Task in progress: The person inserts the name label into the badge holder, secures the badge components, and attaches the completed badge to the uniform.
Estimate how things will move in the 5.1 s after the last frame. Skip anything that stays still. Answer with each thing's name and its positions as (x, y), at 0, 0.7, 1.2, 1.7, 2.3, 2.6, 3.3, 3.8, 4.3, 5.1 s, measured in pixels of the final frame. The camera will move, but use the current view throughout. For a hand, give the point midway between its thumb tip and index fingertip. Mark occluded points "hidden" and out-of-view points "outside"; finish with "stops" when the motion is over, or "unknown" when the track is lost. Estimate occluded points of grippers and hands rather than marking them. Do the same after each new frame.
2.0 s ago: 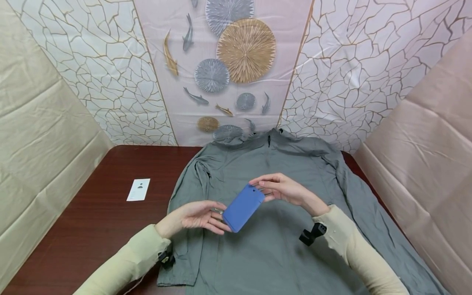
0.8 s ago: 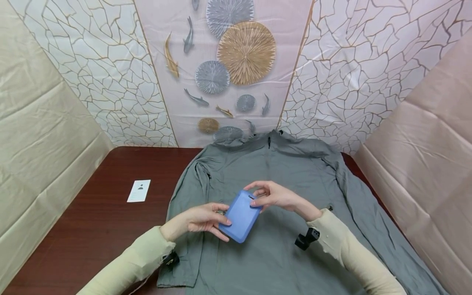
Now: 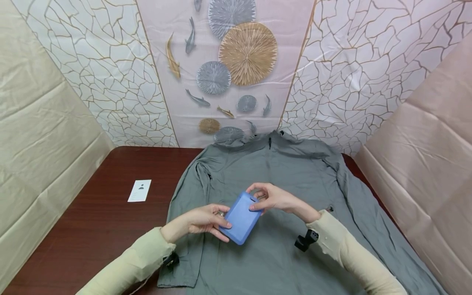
solid blue badge back cover: (241, 218) (242, 217) (243, 215) (244, 210) (241, 212) (242, 210) (242, 207) (243, 205) (249, 197) (250, 189)
left hand: (240, 220) (240, 219) (240, 217) (241, 215) (241, 212) stops
right hand: (252, 201) (252, 199) (253, 196) (254, 194) (252, 194) (252, 198) (253, 198) (254, 195) (260, 187) (264, 178)

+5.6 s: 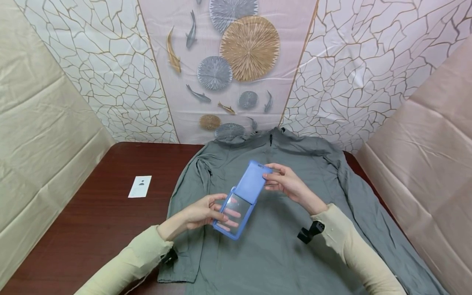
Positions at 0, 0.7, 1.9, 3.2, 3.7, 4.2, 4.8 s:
blue badge holder frame with clear window: (234, 213) (222, 210) (216, 205) (225, 208) (227, 207) stops
solid blue badge back cover: (253, 182) (259, 186) (255, 216) stops
left hand: (238, 208) (226, 203) (215, 196) (225, 199) stops
right hand: (267, 171) (273, 175) (266, 200) (262, 192) (256, 188) (252, 188) (249, 191)

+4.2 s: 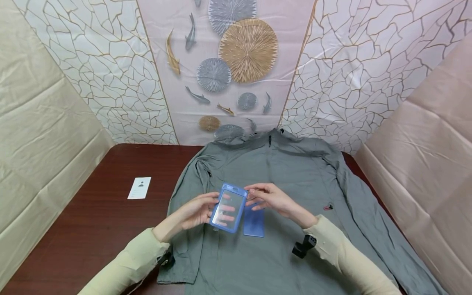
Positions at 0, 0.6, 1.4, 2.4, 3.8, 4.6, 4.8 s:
left hand: (230, 197) (228, 199) (204, 190) (149, 174) (143, 186) stops

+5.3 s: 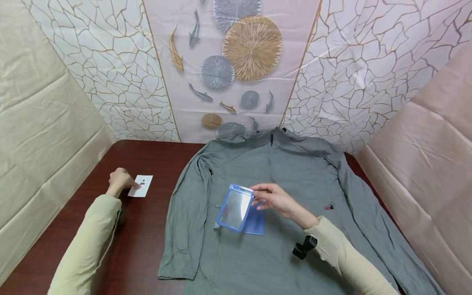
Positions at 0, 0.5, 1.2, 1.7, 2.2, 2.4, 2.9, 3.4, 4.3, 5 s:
white printed name card: (140, 186) (138, 184) (144, 182) (154, 179) (168, 182) (173, 183) (191, 186) (203, 185) (207, 188) (209, 186)
left hand: (142, 184) (141, 184) (149, 179) (160, 176) (175, 177) (179, 177) (191, 177) (200, 179) (208, 180) (208, 180)

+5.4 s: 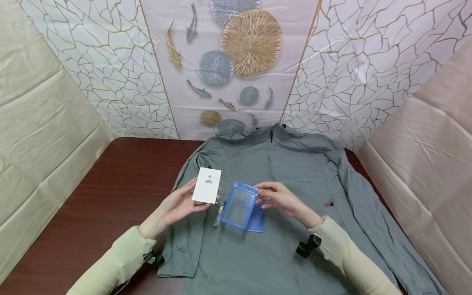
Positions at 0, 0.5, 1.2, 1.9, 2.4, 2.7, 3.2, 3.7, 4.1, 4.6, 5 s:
blue badge holder frame with clear window: (240, 206) (240, 206) (235, 205) (234, 205) (233, 204) (233, 203) (233, 202) (231, 194) stops
white printed name card: (206, 185) (205, 185) (220, 197) (230, 205) (232, 203) (232, 204) (232, 203) (230, 195) stops
left hand: (207, 177) (208, 177) (218, 192) (224, 195) (229, 201) (231, 205) (232, 205) (228, 198) (225, 194) (222, 193) (220, 193)

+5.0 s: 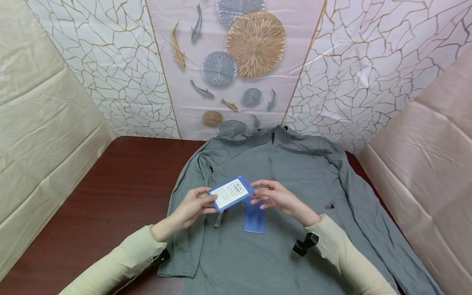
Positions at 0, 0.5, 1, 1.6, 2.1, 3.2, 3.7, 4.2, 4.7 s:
white printed name card: (229, 193) (227, 193) (222, 193) stops
right hand: (256, 188) (259, 189) (263, 191) (267, 191) (267, 194) (265, 201) (267, 200) (271, 201) (273, 195)

